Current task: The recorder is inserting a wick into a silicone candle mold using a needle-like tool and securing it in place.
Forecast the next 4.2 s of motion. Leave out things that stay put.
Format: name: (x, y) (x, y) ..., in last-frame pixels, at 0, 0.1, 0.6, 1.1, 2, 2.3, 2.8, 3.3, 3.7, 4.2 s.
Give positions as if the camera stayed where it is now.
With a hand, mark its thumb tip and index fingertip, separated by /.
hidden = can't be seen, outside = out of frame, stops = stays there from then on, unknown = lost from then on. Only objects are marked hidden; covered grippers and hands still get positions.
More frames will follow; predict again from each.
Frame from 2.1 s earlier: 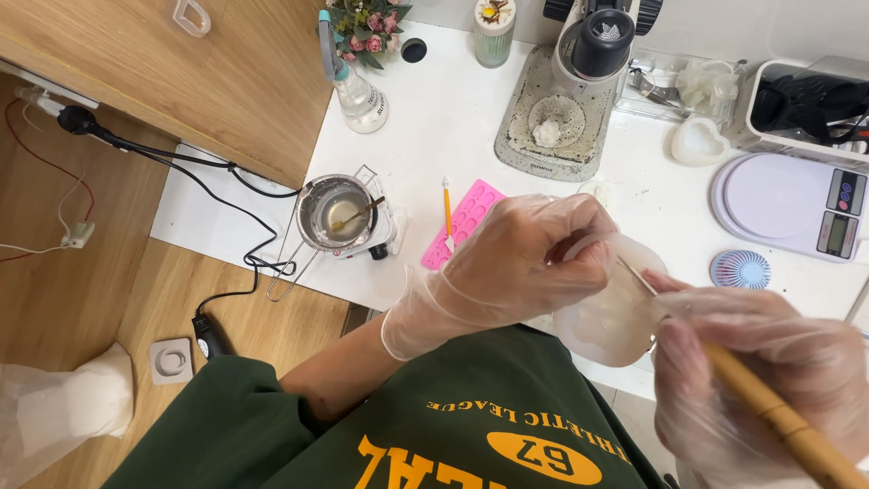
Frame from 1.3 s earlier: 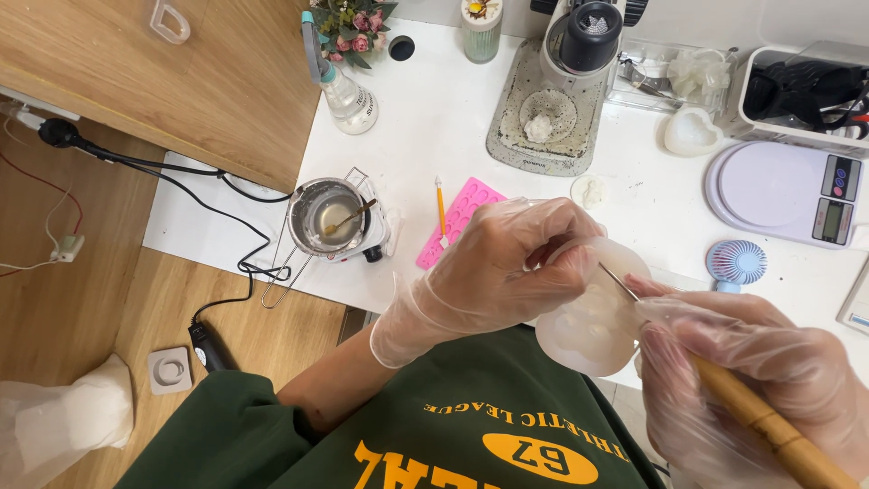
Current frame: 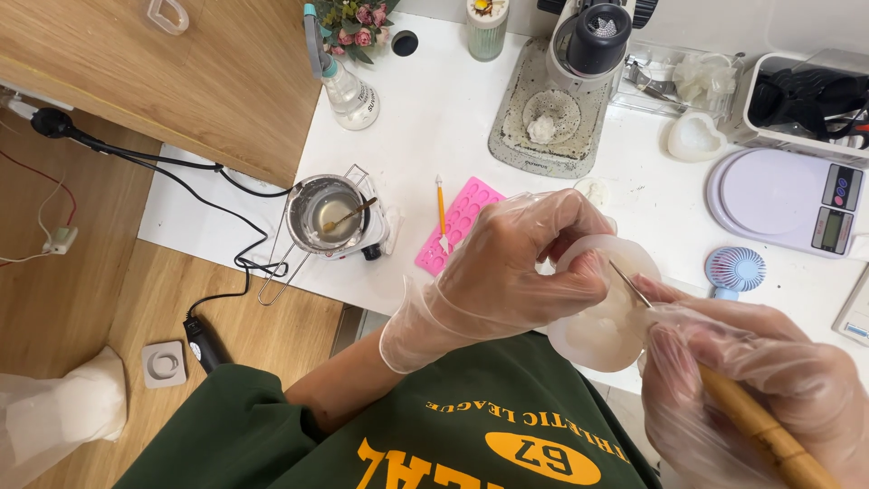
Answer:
translucent white silicone candle mold: (604, 306) (603, 306) (612, 287) (596, 259) (603, 271) (599, 267) (593, 264) (601, 271) (607, 272) (608, 276)
wooden-handled needle tool: (740, 405) (743, 397) (766, 345) (770, 245) (785, 246) (785, 255) (779, 269) (778, 268) (773, 271) (771, 273)
white wick with metal tab: hidden hidden hidden (617, 313) (622, 341) (575, 335) (574, 335) (577, 339) (580, 343) (580, 347)
crumpled white tissue: hidden hidden (662, 301) (672, 267) (695, 272) (689, 277) (692, 281) (689, 285) (683, 289) (688, 293)
left hand: (597, 273)/(592, 244) (597, 269)/(594, 246) (626, 271)/(609, 225) (615, 249)/(617, 220) (623, 266)/(630, 244) (616, 270)/(626, 236) (604, 267)/(617, 229) (610, 278)/(629, 234) (614, 280)/(629, 236) (619, 284)/(632, 244)
right hand: (660, 318)/(697, 363) (672, 307)/(685, 354) (702, 271)/(690, 304) (703, 204)/(725, 227) (728, 228)/(729, 262) (728, 234)/(709, 272) (717, 265)/(711, 278) (718, 257)/(719, 261) (701, 251)/(708, 261) (708, 254)/(715, 260)

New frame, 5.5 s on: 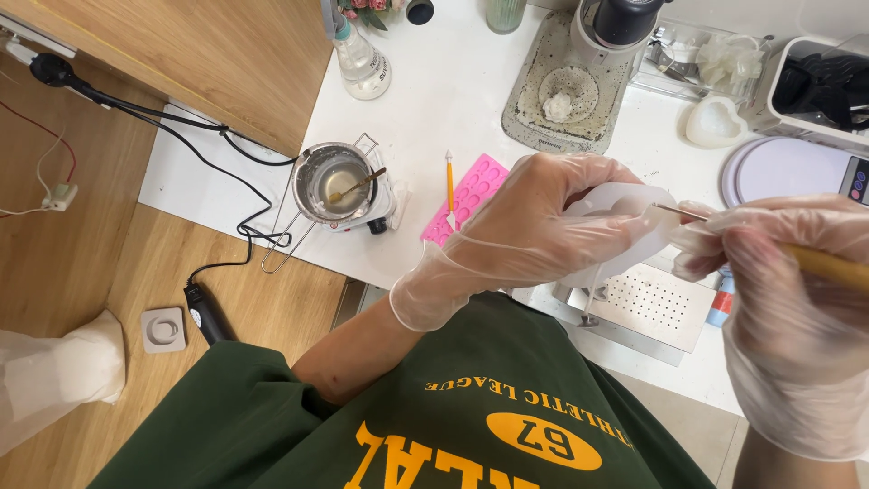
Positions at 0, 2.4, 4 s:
wooden-handled needle tool: (794, 255) hidden (729, 245)
crumpled white tissue: (693, 244) hidden (722, 280)
left hand: (641, 228)/(650, 200) (644, 231)/(661, 199) (645, 222)/(662, 186)

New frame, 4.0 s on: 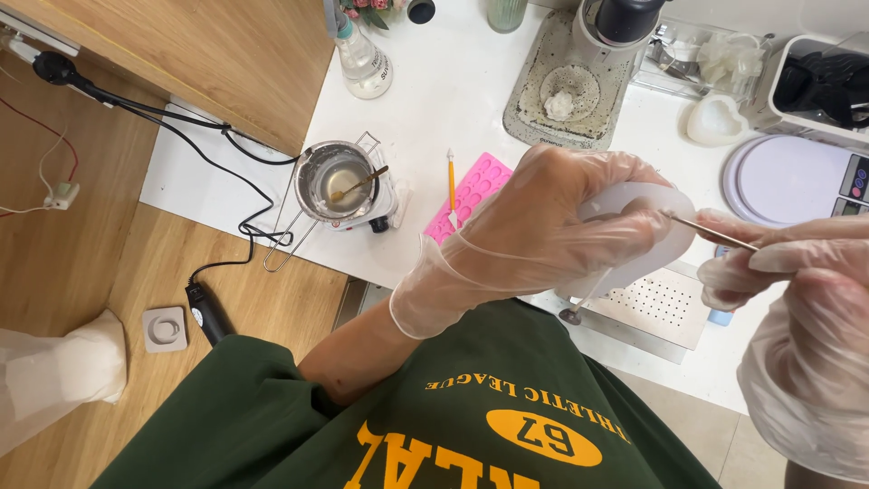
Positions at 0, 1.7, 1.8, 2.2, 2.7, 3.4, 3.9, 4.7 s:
wooden-handled needle tool: (733, 242) hidden (741, 233) (756, 363) (795, 327) (739, 239) (801, 302) (800, 309)
crumpled white tissue: (726, 277) hidden (720, 264) (714, 270) (701, 281) (725, 276) (707, 269) (707, 270)
left hand: (649, 219)/(666, 183) (648, 225)/(664, 202) (652, 224)/(662, 203) (648, 219)/(650, 200) (648, 211)/(659, 190) (649, 215)/(666, 192) (647, 211)/(660, 192) (651, 222)/(654, 200)

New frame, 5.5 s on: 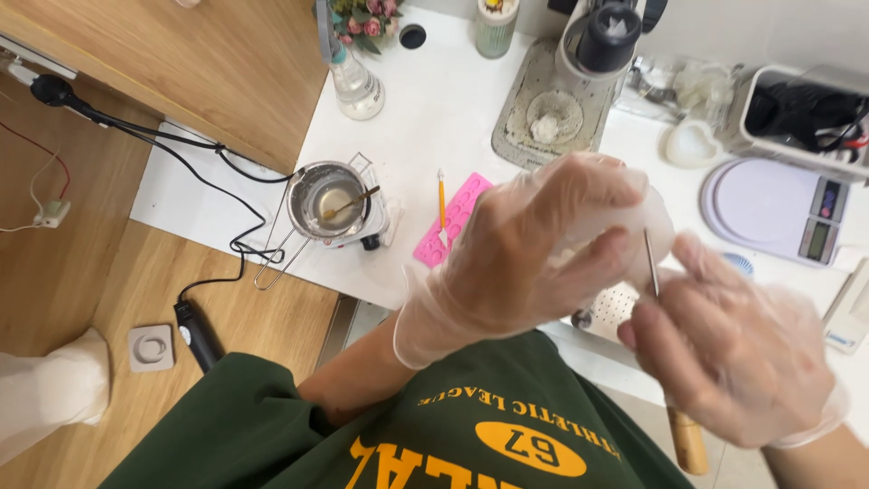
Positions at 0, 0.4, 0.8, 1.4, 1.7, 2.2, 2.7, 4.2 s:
translucent white silicone candle mold: (631, 234) (644, 218) (636, 235) (618, 243) (610, 224) (595, 177) (598, 175) (519, 334)
wooden-handled needle tool: (672, 374) (682, 386) (667, 384) (663, 383) (681, 378) (711, 308) (789, 247) (619, 388)
left hand: (634, 231)/(624, 186) (651, 257)/(627, 225) (638, 273)/(611, 237) (629, 281)/(588, 230) (610, 240)/(588, 191) (604, 157)/(595, 129) (610, 159)/(601, 129) (557, 305)/(587, 302)
right hand: (628, 327)/(643, 304) (664, 368)/(666, 337) (617, 333)/(661, 331) (634, 323)/(655, 309) (640, 318)/(649, 307) (637, 251)/(657, 223) (796, 285)/(763, 226) (582, 335)/(598, 348)

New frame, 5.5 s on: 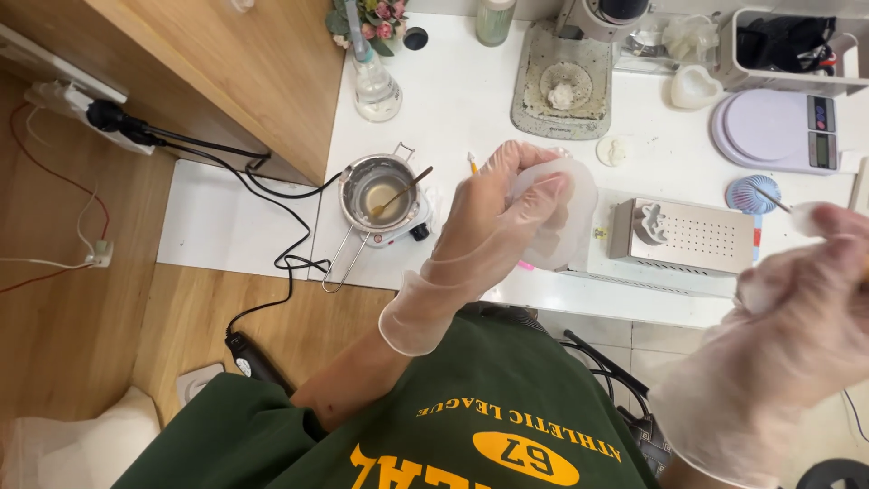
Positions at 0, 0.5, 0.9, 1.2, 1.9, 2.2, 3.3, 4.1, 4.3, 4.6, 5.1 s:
translucent white silicone candle mold: (559, 213) (595, 227) (600, 220) (598, 222) (602, 204) (623, 206) (642, 216) (638, 205) (590, 169) (594, 143) (686, 135)
wooden-handled needle tool: (785, 208) (785, 284) (712, 349) (685, 354) (639, 331) (614, 350) (606, 350) (610, 345) (654, 319) (631, 241) hidden
white wick with metal tab: hidden (636, 372) (560, 331) (513, 306) (423, 258) stops
left hand: (558, 178)/(560, 170) (600, 157)/(588, 171) (599, 142)/(585, 169) (596, 143)/(585, 163) (608, 149)/(597, 159) (635, 211)/(629, 137) (653, 237)/(633, 177) (652, 231)/(619, 182) (621, 195)/(566, 147) (628, 171)/(571, 133) (714, 192)/(691, 141)
right hand: (823, 241)/(805, 227) (788, 257)/(728, 290) (680, 307)/(672, 264) (661, 301)/(666, 295) (609, 251)/(624, 260) (583, 291)/(622, 292) (607, 291)/(630, 280) (589, 280)/(641, 262) (582, 328)/(646, 248) (654, 287)/(628, 209) (671, 190)/(661, 153)

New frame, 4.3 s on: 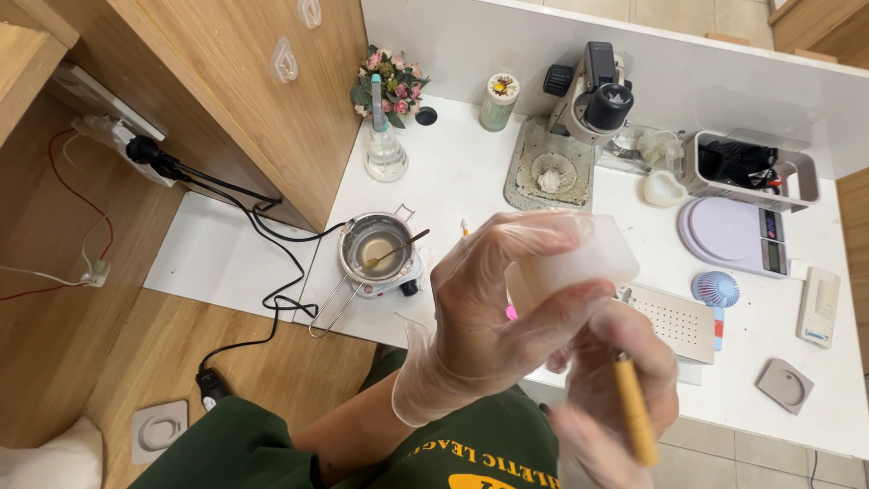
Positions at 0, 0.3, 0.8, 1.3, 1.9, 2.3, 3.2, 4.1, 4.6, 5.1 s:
translucent white silicone candle mold: (577, 265) (580, 245) (649, 244) (661, 233) (620, 220) (570, 226) (504, 285) (488, 308) (480, 308) (439, 276)
wooden-handled needle tool: (629, 394) (608, 323) hidden hidden (623, 265) (586, 232) (558, 287) (560, 294) (551, 336) (625, 330)
left hand: (601, 287)/(560, 246) (606, 268)/(563, 236) (672, 290)/(653, 250) (674, 274)/(669, 233) (635, 240)/(616, 203) (559, 188)/(565, 191) (509, 245)/(506, 244) (441, 267)/(469, 250) (451, 261)/(482, 249) (390, 237)/(446, 228)
right hand: (567, 398)/(621, 331) (628, 365)/(605, 295) (640, 282)/(631, 250) (644, 273)/(626, 255) (637, 274)/(654, 267) (580, 252)/(598, 232) (522, 267)/(539, 265) (532, 281)/(538, 280) (528, 323)/(533, 314) (647, 351)/(640, 344)

